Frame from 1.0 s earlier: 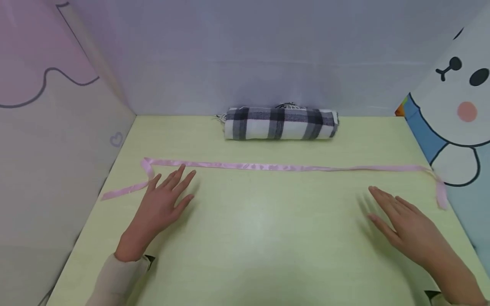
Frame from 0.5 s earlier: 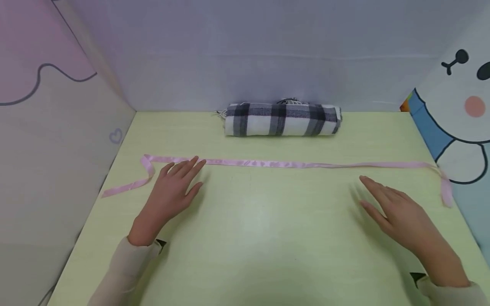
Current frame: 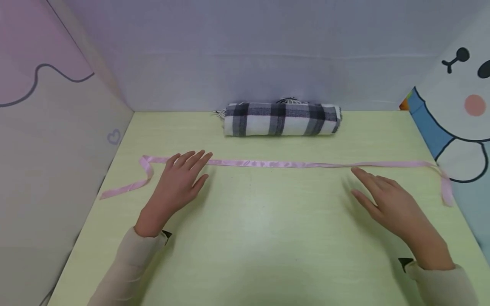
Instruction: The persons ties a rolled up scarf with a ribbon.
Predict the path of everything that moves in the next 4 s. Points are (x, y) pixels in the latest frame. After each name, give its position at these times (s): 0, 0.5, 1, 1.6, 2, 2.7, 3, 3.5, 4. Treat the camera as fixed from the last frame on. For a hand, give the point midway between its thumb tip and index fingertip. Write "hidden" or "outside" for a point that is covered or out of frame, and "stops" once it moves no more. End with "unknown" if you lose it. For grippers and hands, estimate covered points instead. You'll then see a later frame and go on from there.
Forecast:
left hand: (206, 165) (212, 158) (218, 150) (228, 144) (233, 139) (245, 132) (248, 129) (256, 123) (263, 120)
right hand: (352, 182) (346, 174) (339, 165) (332, 150) (326, 140) (324, 128) (321, 122) (311, 118) (306, 118)

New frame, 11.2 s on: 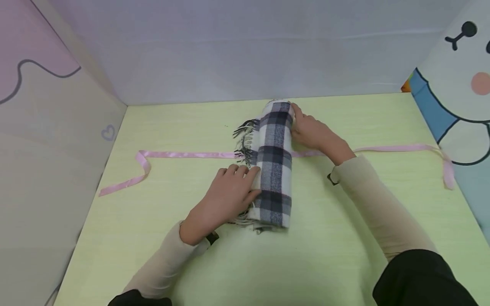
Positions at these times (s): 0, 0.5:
left hand: (258, 181) (263, 165)

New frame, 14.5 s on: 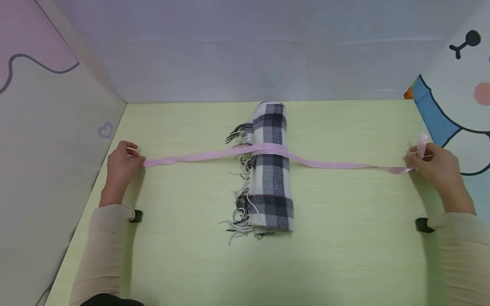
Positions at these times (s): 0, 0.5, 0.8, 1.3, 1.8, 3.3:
left hand: (139, 152) (138, 151) (150, 147) (197, 144) (228, 146) (241, 156)
right hand: (410, 153) (427, 142) (421, 136) (368, 136) (330, 142) (290, 157)

